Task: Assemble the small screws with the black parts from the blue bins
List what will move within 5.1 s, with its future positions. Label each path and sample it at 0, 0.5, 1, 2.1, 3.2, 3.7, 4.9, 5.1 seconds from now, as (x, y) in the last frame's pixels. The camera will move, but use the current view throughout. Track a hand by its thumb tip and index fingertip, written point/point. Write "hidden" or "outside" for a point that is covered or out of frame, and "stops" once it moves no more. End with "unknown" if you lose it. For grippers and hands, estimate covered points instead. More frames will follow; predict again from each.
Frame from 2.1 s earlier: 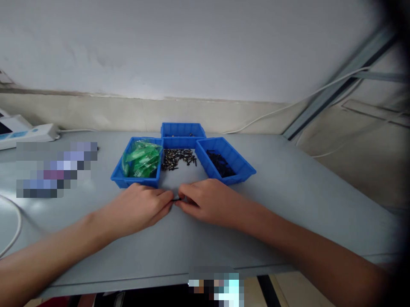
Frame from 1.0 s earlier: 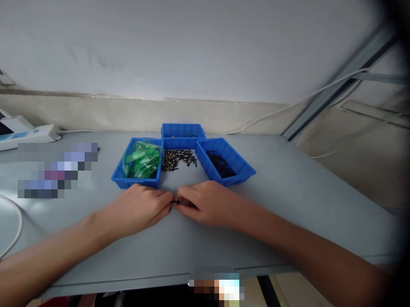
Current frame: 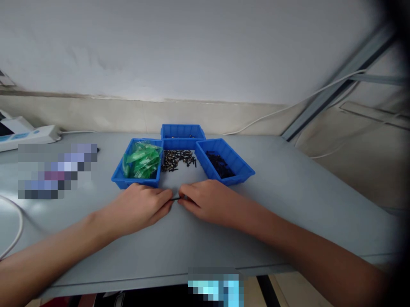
left hand: (171, 202)/(163, 206) (171, 202)/(166, 205) (172, 199)/(165, 202) (172, 198)/(165, 199) (172, 198)/(167, 198) (173, 203)/(168, 205) (170, 200)/(168, 196) (168, 200)/(161, 203)
right hand: (183, 200)/(187, 202) (186, 201)/(185, 197) (184, 197)/(187, 199) (183, 197)/(186, 198) (183, 198)/(186, 198) (180, 204)/(182, 200) (208, 161)/(204, 160) (205, 161)/(205, 158)

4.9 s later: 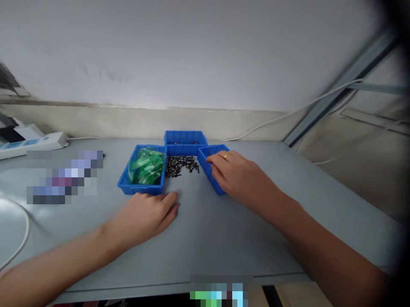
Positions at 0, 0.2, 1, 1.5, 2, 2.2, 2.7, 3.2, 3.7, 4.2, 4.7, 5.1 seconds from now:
left hand: (175, 206)/(172, 202) (173, 206)/(166, 208) (169, 209)/(163, 214) (169, 208)/(166, 208) (172, 205)/(168, 208) (174, 207)/(170, 208) (173, 203)/(167, 207) (170, 202)/(165, 206) (170, 202)/(166, 205) (173, 202)/(167, 208) stops
right hand: (212, 168)/(207, 167) (208, 167)/(208, 164) (177, 180)/(174, 179) (179, 189)/(177, 191) (184, 203)/(183, 207) (184, 205)/(184, 209) (184, 199)/(185, 204) (185, 199)/(186, 207) (183, 201)/(185, 206) stops

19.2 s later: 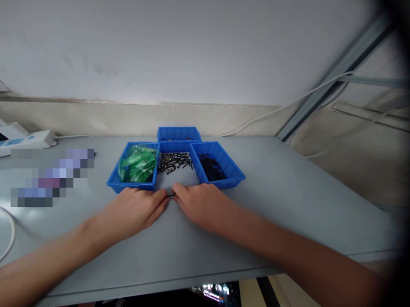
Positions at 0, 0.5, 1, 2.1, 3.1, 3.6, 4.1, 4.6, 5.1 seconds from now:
right hand: (181, 196)/(180, 196) (181, 196)/(180, 194) (179, 197)/(181, 196) (179, 200)/(180, 203) (179, 198)/(179, 200) (179, 198)/(181, 200) (181, 199)/(180, 201) stops

